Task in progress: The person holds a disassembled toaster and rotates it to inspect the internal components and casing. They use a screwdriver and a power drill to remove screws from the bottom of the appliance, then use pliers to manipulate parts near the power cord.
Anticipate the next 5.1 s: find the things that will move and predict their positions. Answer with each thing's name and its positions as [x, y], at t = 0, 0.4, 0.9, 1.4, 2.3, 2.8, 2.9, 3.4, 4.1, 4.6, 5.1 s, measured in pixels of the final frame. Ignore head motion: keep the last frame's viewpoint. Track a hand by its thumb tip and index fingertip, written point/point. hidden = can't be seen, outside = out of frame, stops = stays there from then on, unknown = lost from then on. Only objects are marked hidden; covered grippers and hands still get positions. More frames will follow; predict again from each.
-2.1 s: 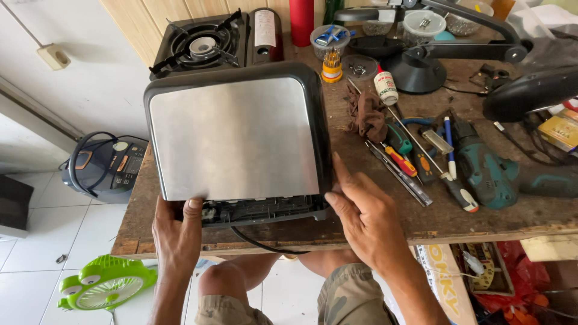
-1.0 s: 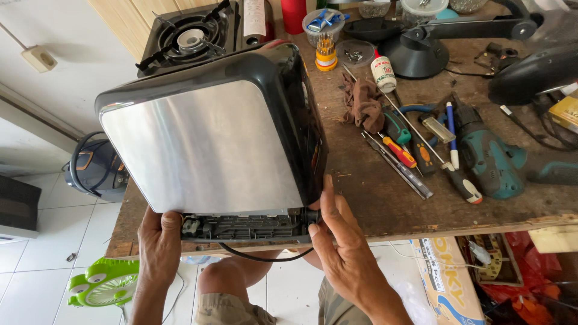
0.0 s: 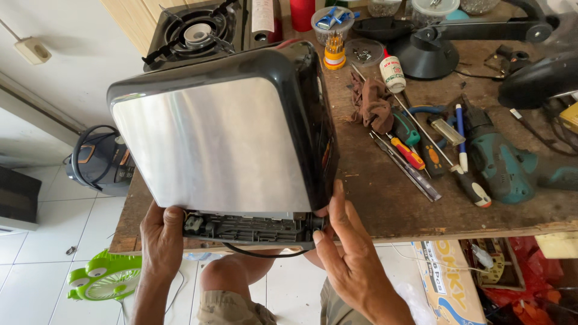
black and silver toaster: [228, 149] [232, 141] [248, 141] [247, 142] [276, 147] [278, 152] [280, 151] [288, 143] [286, 138] [281, 146] [271, 143]
left hand: [175, 203]/[184, 201] [175, 203]/[189, 203] [168, 206]/[174, 181] [166, 209]/[165, 186] [222, 237]/[190, 206] [213, 233]/[188, 206] [217, 233]/[191, 206] [228, 228]/[202, 195] [232, 226]/[199, 198] [242, 245]/[215, 230] [251, 243]/[229, 227]
right hand: [319, 234]/[337, 181] [321, 225]/[347, 163] [336, 204]/[334, 155] [338, 204]/[330, 161] [341, 193]/[334, 160] [341, 192]/[338, 159] [341, 191]/[335, 159] [348, 180]/[343, 165] [338, 171]/[341, 168] [341, 185]/[346, 187] [335, 181]/[338, 183]

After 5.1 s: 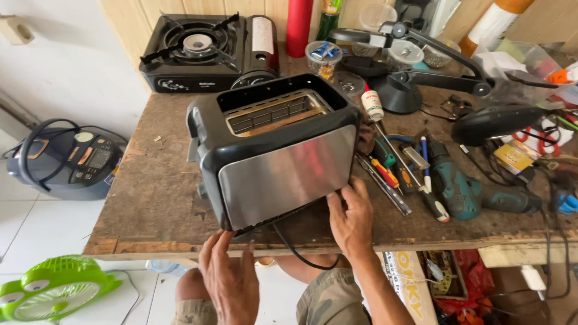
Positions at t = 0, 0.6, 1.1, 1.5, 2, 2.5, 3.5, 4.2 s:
black and silver toaster: [275, 153] [286, 152] [280, 149] [276, 150] [282, 151] [283, 148] [287, 146] [277, 143]
long screwdriver with black and white handle: [430, 200] [430, 200] [430, 200] [430, 200] [430, 206] [485, 215] [353, 231] [269, 189]
left hand: [249, 248]/[229, 231] [242, 230]/[233, 240] [244, 227]/[220, 231] [250, 223]/[221, 232] stops
right hand: [332, 192]/[333, 195] [321, 202]/[332, 211] [321, 191]/[328, 191] [378, 205]/[382, 191] [426, 217]/[442, 209] [491, 236]/[471, 200] [350, 233]/[378, 211] [250, 195]/[261, 179]

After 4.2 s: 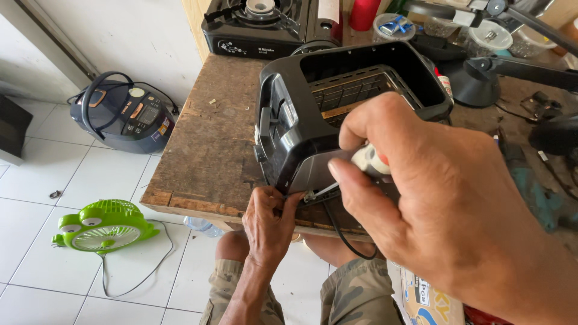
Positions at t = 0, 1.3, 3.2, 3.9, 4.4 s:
long screwdriver with black and white handle: [368, 161] [479, 142] [467, 200] stops
green and gray screwdriver: hidden hidden [546, 165] [389, 149] [389, 149]
right hand: [342, 165]/[359, 149] [520, 143]/[464, 119] outside/[571, 137] [380, 147]/[395, 115] [380, 146]/[393, 113]

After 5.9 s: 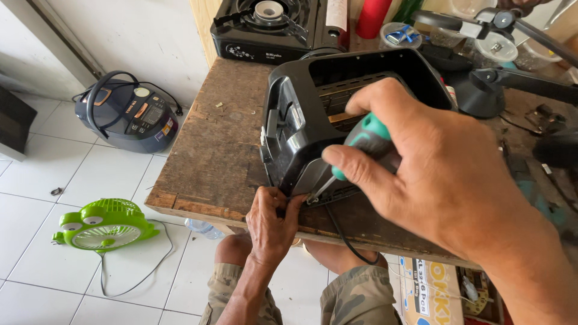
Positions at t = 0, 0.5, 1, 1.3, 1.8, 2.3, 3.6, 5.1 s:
black and silver toaster: [343, 122] [340, 115] [345, 114] [354, 121] [354, 120] [354, 119] [352, 118] [357, 121]
green and gray screwdriver: [366, 144] [347, 156] [366, 135] [387, 147] [377, 143] [356, 141] [368, 142] [379, 132]
right hand: [332, 158]/[358, 115] [366, 103]/[335, 139] [368, 97]/[366, 99] [439, 90]/[384, 137] [429, 100]/[372, 128] [402, 115]/[347, 118] [394, 113]/[360, 122] [423, 119]/[363, 114]

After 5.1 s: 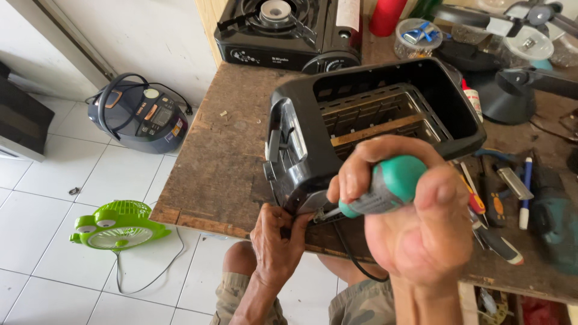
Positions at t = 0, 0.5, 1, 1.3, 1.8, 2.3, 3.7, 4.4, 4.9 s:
black and silver toaster: [366, 133] [362, 129] [359, 129] [361, 129] [357, 130] [358, 131] [356, 126] [352, 131] [344, 130]
green and gray screwdriver: [384, 187] [373, 202] [382, 189] [369, 181] [373, 182] [365, 197] [362, 194] [368, 185] [359, 184]
right hand: [437, 182]/[365, 158] [403, 202]/[378, 178] [394, 204]/[381, 167] [410, 175]/[346, 155] [334, 196]/[407, 173] [391, 219]/[366, 219] [337, 220]/[345, 180] [322, 204]/[397, 165] [311, 227]/[366, 166]

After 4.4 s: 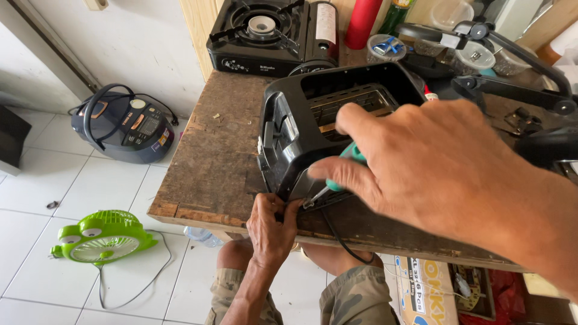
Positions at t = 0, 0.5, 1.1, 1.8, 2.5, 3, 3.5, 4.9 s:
green and gray screwdriver: [349, 162] [341, 162] [353, 163] [489, 191] [467, 263] [398, 204] stops
small red and yellow screwdriver: [434, 174] [434, 174] [434, 174] [434, 174] [434, 174] [433, 169] [477, 184] [320, 196]
left hand: [298, 202]/[278, 207] [296, 202]/[276, 209] [301, 211]/[293, 212] [300, 209]/[302, 205] [314, 205]/[306, 205] [310, 206]/[305, 205] [309, 206]/[303, 205] [306, 206]/[300, 207]
right hand: [313, 172]/[370, 141] [305, 192]/[347, 142] [364, 175]/[349, 163] [505, 178]/[512, 178] [471, 262]/[479, 255] [438, 181]/[444, 179] [459, 184]/[467, 178] [314, 198]/[320, 196]

